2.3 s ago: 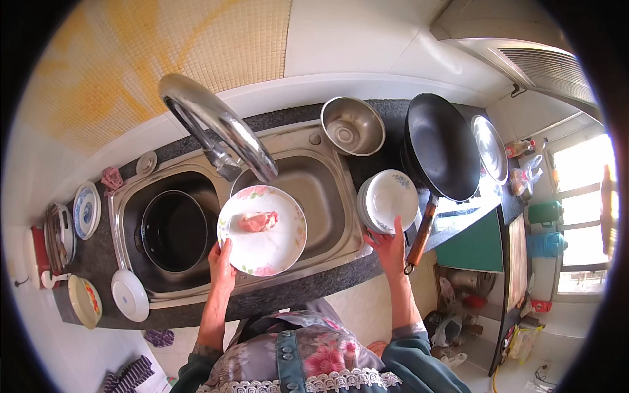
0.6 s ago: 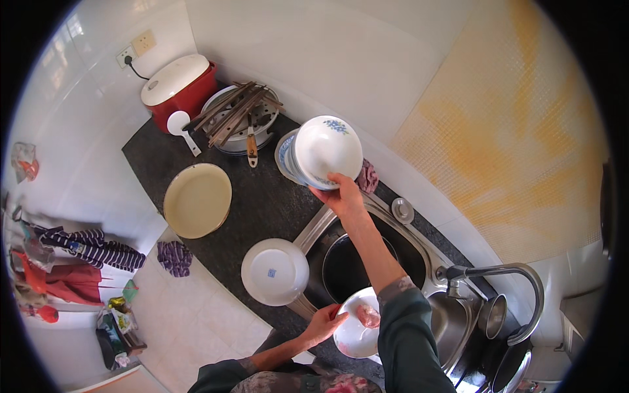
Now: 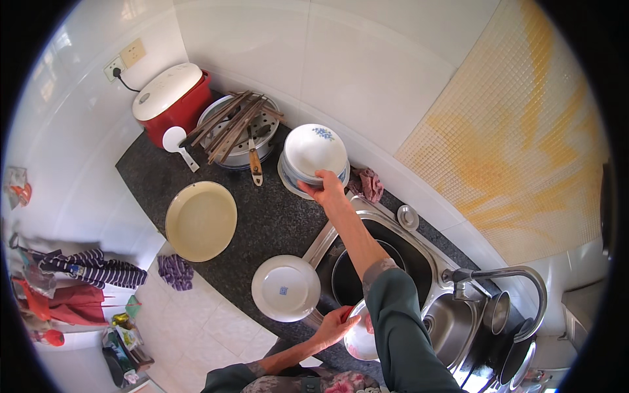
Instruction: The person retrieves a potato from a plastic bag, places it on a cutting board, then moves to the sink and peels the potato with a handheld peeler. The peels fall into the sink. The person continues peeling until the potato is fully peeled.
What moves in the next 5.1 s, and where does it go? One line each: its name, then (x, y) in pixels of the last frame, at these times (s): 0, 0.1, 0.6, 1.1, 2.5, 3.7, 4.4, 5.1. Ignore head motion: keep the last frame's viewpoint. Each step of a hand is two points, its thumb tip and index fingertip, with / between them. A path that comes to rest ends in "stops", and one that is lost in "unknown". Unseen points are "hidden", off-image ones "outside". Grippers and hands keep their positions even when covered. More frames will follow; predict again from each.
white floral plate: (362, 334) (361, 335) (369, 323) (416, 322) (471, 346) (476, 359) stops
piece of raw meat: (369, 322) (368, 323) (376, 320) (411, 317) (462, 347) (463, 357) (468, 359) (468, 359)
red chili peppers: hidden hidden hidden hidden hidden hidden (353, 294) (421, 385)
left hand: (360, 317)/(360, 313) (360, 317)/(360, 312) (357, 313)/(358, 308) (397, 312)/(392, 310) (469, 337)/(465, 330) (428, 310)/(426, 316) (348, 273)/(343, 275) outside
right hand: (316, 173)/(317, 171) (316, 172)/(317, 170) (343, 184)/(338, 184) (396, 335)/(411, 316) (461, 348)/(466, 339) (464, 362)/(470, 356) (439, 348)/(433, 349) (438, 361)/(433, 356)

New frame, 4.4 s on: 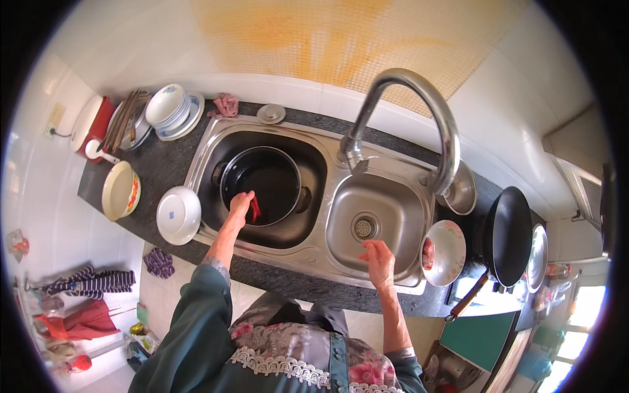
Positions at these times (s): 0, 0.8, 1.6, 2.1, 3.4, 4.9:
left hand: (250, 191)/(248, 195) (217, 334)/(232, 315) unknown
right hand: (370, 243)/(364, 246) (335, 253)/(331, 248) (139, 340)/(141, 338) (71, 290)/(70, 286) (19, 245)/(16, 236) (24, 240)/(23, 240)

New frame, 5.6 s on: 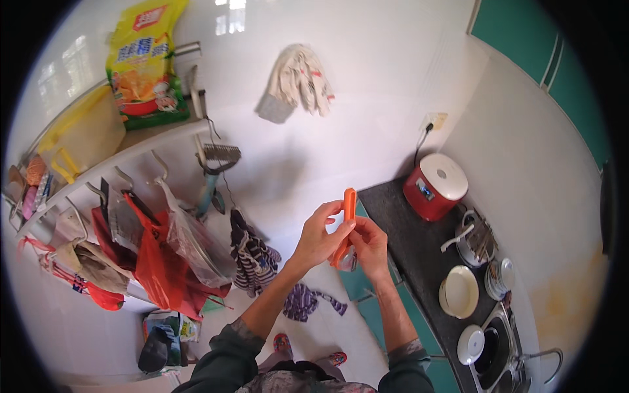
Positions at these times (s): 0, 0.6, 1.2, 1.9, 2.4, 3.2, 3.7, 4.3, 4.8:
orange peeler with container: (346, 236) (464, 376) outside hidden hidden hidden hidden hidden hidden
left hand: (351, 223)/(347, 207) (443, 352)/(443, 347) outside unknown
right hand: (352, 231)/(348, 220) (442, 376)/(433, 372) outside unknown

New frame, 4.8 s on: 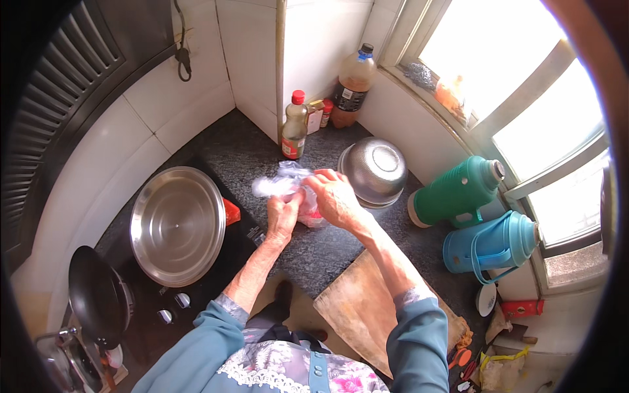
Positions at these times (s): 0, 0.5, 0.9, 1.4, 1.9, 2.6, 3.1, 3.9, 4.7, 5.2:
clear plastic bag with red print: (298, 194) (282, 208) (288, 215) (310, 224) (307, 234) (296, 244) (292, 233) (314, 240) (328, 222) (376, 225)
smaller potato: hidden hidden hidden (294, 221) (294, 221) (324, 244) (352, 265) (394, 297) stops
larger potato: hidden hidden (325, 231) (325, 231) (325, 231) (325, 231) (325, 231) (325, 231) (338, 223) (346, 219)
left hand: (300, 191)/(301, 189) (276, 210)/(274, 208) (264, 212)/(263, 208) (280, 223)/(279, 205) (283, 252)/(279, 224) (278, 254)/(271, 248) (260, 232)/(260, 225) (274, 228)/(277, 217) (293, 247)/(291, 211) (318, 224)/(316, 208)
right hand: (321, 197)/(313, 190) (320, 211)/(305, 203) (345, 230)/(342, 225) (368, 246)/(378, 204) (315, 240)/(311, 239) (284, 237)/(288, 230) (356, 284)/(344, 244) (393, 285)/(389, 269) (318, 225)/(321, 216) (354, 241)/(356, 231)

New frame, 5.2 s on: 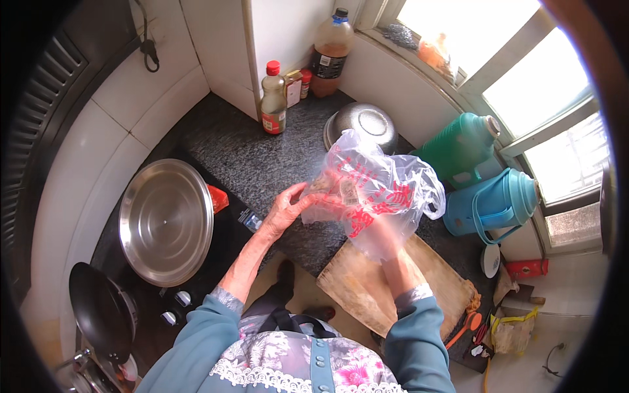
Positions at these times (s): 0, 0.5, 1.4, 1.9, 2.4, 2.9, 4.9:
clear plastic bag with red print: (371, 192) (365, 223) (362, 266) (390, 337) (377, 382) outside hidden
larger potato: (339, 189) (374, 208) (414, 281) (413, 281) (413, 281) (413, 281) (402, 356)
left hand: (311, 197)/(306, 181) (316, 202)/(322, 200) (313, 271)/(325, 263) (385, 326)/(390, 316) (380, 355)/(377, 346) (394, 374)/(390, 364) (397, 370)/(399, 344)
right hand: (351, 211)/(351, 200) (396, 216)/(390, 201) (412, 276)/(421, 266) (388, 352)/(399, 329) (375, 392)/(378, 387) outside (449, 323)/(458, 321)

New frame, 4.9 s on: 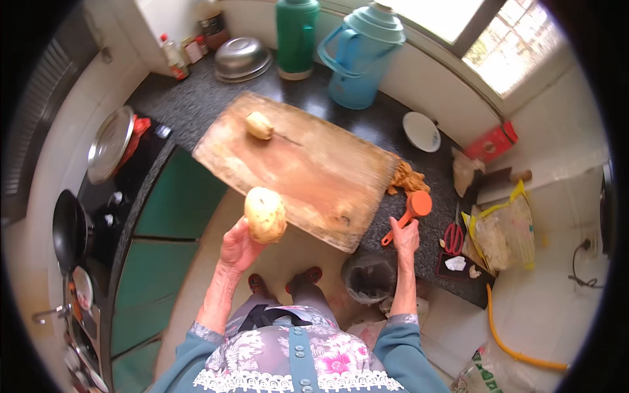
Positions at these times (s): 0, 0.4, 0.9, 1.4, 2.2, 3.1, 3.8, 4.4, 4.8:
orange peeler with container: (415, 209) (374, 188) (123, 241) (87, 314) (83, 339) (75, 328) (76, 322) (76, 332) (75, 319)
larger potato: (264, 214) (215, 244) (138, 280) (106, 337) (91, 346) (81, 338) stops
left hand: (242, 220)/(264, 202) (192, 250)/(221, 228) (125, 290)/(139, 269) (102, 347)/(101, 327) (87, 351)/(86, 338) (76, 338)/(78, 331) stops
right hand: (393, 221)/(411, 221) (367, 216)/(363, 205) (130, 264)/(137, 265) (94, 318)/(98, 318) (87, 338)/(86, 336) (80, 333)/(78, 328) (81, 328)/(83, 325) (79, 333)/(77, 329) (80, 323)/(79, 319)

